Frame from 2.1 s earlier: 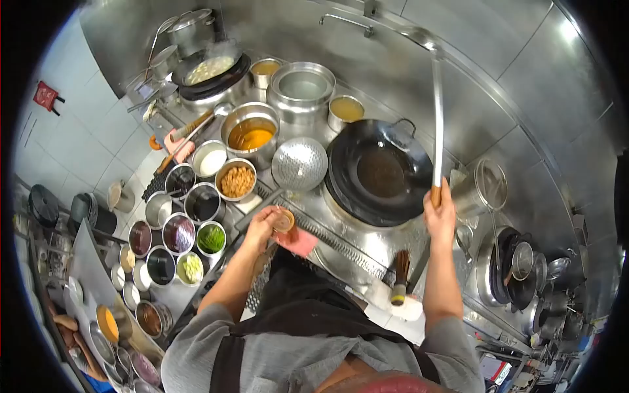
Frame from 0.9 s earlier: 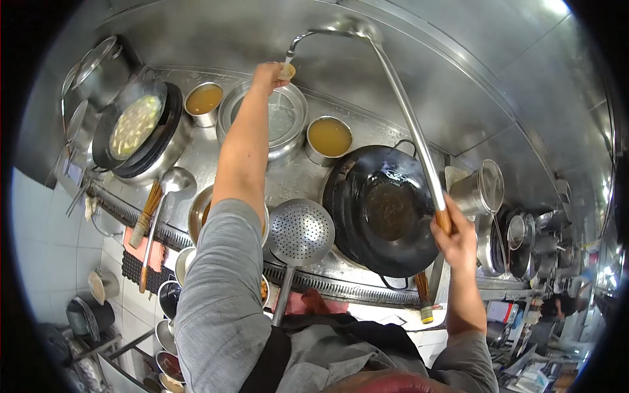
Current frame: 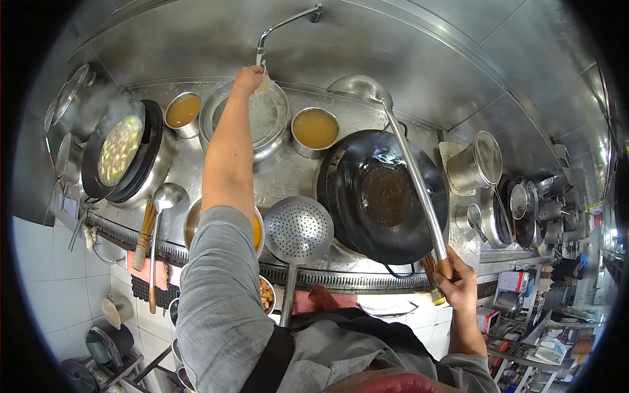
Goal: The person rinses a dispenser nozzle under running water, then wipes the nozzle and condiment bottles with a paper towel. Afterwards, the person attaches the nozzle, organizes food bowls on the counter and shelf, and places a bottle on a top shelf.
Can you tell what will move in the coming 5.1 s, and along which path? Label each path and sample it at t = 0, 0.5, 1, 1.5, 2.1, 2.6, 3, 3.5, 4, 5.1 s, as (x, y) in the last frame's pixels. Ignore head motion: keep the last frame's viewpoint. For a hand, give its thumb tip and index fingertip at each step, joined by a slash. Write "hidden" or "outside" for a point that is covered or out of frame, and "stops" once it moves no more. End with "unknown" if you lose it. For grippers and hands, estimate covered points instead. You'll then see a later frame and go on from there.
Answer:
translucent plastic dispenser nozzle cap: (263, 83) (252, 92) (257, 79) (257, 89) (262, 96) (260, 95) (249, 98) (239, 94) (247, 89) (297, 212)
long steel ladle with wooden handle: (406, 159) (406, 170) (406, 177) (402, 178) (388, 181) (390, 180) (393, 182) (391, 182) (394, 184) (413, 112)
left hand: (264, 74)/(263, 72) (255, 84)/(256, 85) (250, 78)/(254, 79) (257, 84)/(262, 87) (268, 104)/(268, 102) (271, 105)/(270, 103) (246, 103)/(249, 99) (239, 98)/(240, 94) (243, 92)/(246, 89) (295, 205)/(295, 201)
right hand: (437, 277)/(442, 249) (433, 283)/(440, 254) (432, 287)/(438, 259) (428, 288)/(433, 259) (421, 285)/(425, 257) (422, 285)/(427, 258) (422, 286)/(427, 259) (422, 287)/(426, 260) (423, 287)/(428, 260) (416, 187)/(422, 161)

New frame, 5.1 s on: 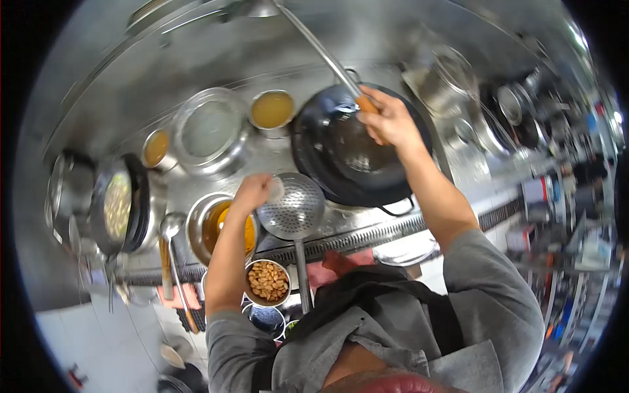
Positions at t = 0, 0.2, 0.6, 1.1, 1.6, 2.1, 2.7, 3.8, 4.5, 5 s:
translucent plastic dispenser nozzle cap: (274, 189) (299, 223) (375, 256) (492, 259) (501, 239) (530, 236) hidden hidden (558, 279) (520, 309)
long steel ladle with wooden handle: (320, 51) (460, 134) (477, 214) (499, 229) hidden hidden hidden hidden hidden hidden
left hand: (270, 183)/(269, 180) (298, 217)/(297, 214) (374, 250)/(379, 245) (494, 254)/(496, 253) (502, 236)/(502, 238) (532, 235)/(532, 233) (515, 220)/(514, 219) (537, 220)/(536, 219) (560, 275)/(557, 277) (596, 242)/(594, 243)
right hand: (360, 117)/(359, 92) (458, 190)/(460, 175) (465, 249)/(463, 235) (491, 305)/(494, 300) (479, 338)/(476, 338) (522, 323)/(521, 324) (534, 336)/(527, 344) (541, 295)/(540, 298) (559, 276)/(559, 281) (522, 305)/(518, 312)

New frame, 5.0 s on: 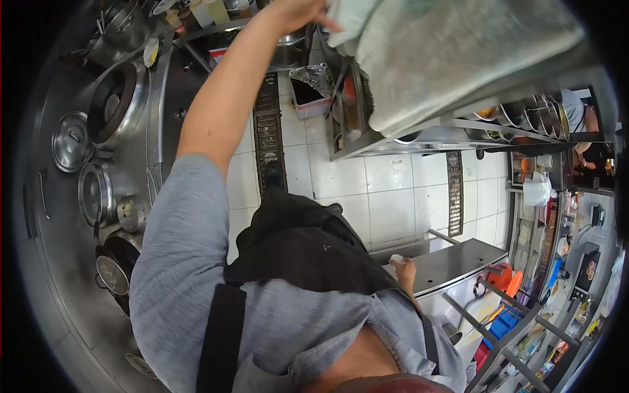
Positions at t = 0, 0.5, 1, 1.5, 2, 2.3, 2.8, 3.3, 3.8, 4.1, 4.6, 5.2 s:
translucent plastic dispenser nozzle cap: (397, 260) (343, 231) (346, 190) (318, 177) (284, 163) (262, 154) (275, 178) (270, 175) (266, 173) (256, 148) (278, 168) (292, 269)
white paper towels: hidden hidden hidden hidden hidden outside hidden hidden outside hidden outside (267, 208)
right hand: (390, 262)/(402, 261) (335, 229)/(348, 237) (338, 188)/(347, 200) (285, 157)/(289, 175) (244, 151)/(234, 168) (264, 145)/(248, 162) (271, 174)/(273, 184) (257, 145)/(247, 168) (262, 165)/(265, 180) (251, 139)/(251, 156) (274, 158)/(278, 179) (289, 255)/(296, 274)

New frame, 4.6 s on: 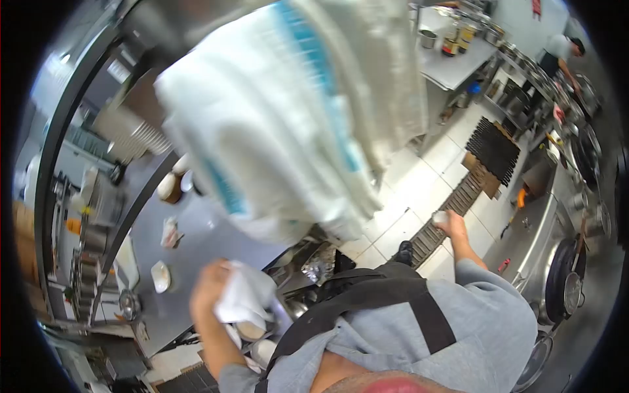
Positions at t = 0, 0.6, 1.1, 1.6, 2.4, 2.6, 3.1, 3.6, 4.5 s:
translucent plastic dispenser nozzle cap: (440, 218) (496, 147) (530, 116) (506, 71) (481, 41) (478, 40) (460, 39) (466, 38) (462, 24)
white paper towels: (246, 297) (481, 185) (506, 119) (509, 90) (484, 56) (485, 55) (474, 52) (472, 38) (468, 30)
left hand: (227, 270)/(226, 265) (489, 164)/(486, 159) (502, 103)/(503, 99) (509, 77)/(506, 77) (482, 47)/(478, 48) (475, 42)/(468, 42) (463, 40)/(456, 37) (462, 32)/(463, 36) (468, 27)/(461, 23)
right hand: (437, 226)/(447, 212) (493, 151)/(494, 144) (525, 115)/(532, 118) (502, 70)/(508, 70) (481, 43)/(480, 39) (479, 43)/(478, 37) (468, 44)/(465, 37) (477, 38)/(474, 36) (469, 28)/(466, 25)

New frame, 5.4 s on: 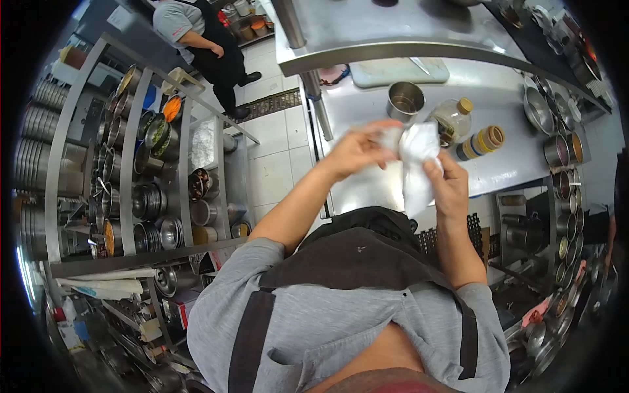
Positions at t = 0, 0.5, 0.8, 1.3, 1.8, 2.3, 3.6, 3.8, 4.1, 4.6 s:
translucent plastic dispenser nozzle cap: (391, 140) (388, 138) (397, 143) (409, 150) (416, 156) (409, 159) (398, 142) (400, 144) (401, 152) (393, 146)
white paper towels: (419, 159) (408, 132) (406, 179) (420, 151) (438, 151) (423, 159) (434, 148) (431, 148) (415, 150) (420, 147)
left hand: (392, 157)/(398, 125) (385, 147)/(397, 126) (395, 160)/(405, 122) (403, 164)/(412, 131) (413, 177)/(419, 139) (405, 180)/(423, 142) (395, 165)/(399, 113) (395, 155)/(401, 122) (401, 166)/(411, 136) (374, 142)/(399, 129)
right hand: (420, 168)/(418, 154) (402, 155)/(398, 147) (401, 158)/(394, 148) (423, 166)/(419, 151) (432, 166)/(432, 149) (431, 168)/(430, 154) (437, 149)/(431, 139) (434, 160)/(436, 140) (423, 163)/(418, 151) (427, 154)/(429, 139)

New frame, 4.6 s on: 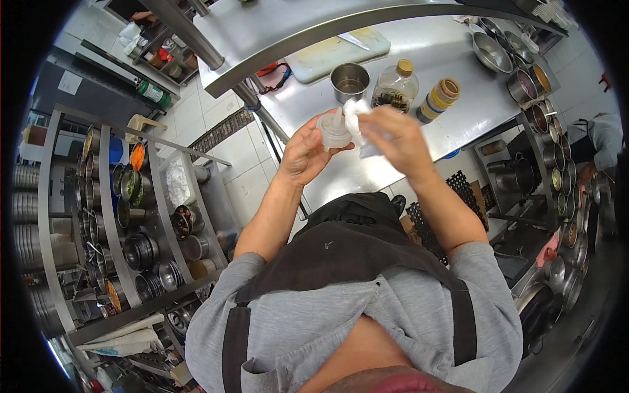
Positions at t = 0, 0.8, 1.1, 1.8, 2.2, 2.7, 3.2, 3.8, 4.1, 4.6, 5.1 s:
translucent plastic dispenser nozzle cap: (334, 131) (341, 122) (338, 122) (345, 157) (337, 138) (344, 140) (341, 128) (352, 124) (359, 132) stops
white paper towels: (361, 123) (369, 119) (372, 136) (377, 125) (381, 125) (371, 152) (362, 131) (359, 142) (367, 163) (384, 144) (382, 134)
left hand: (312, 133)/(337, 111) (346, 129)/(338, 108) (342, 128)/(335, 110) (326, 128)/(355, 138) (326, 126)/(337, 118) (353, 148)/(351, 125) (327, 116)/(337, 110) (363, 142)/(352, 112) (364, 156)/(361, 115) (370, 161)/(360, 109) (372, 156)/(359, 114)
right hand: (370, 127)/(368, 112) (369, 131)/(369, 113) (372, 135)/(368, 128) (374, 123)/(374, 110) (387, 117)/(388, 104) (365, 143)/(363, 131) (362, 133)/(363, 120) (360, 140)/(355, 130) (368, 141)/(361, 132) (382, 134)/(380, 121) (388, 126)/(382, 118)

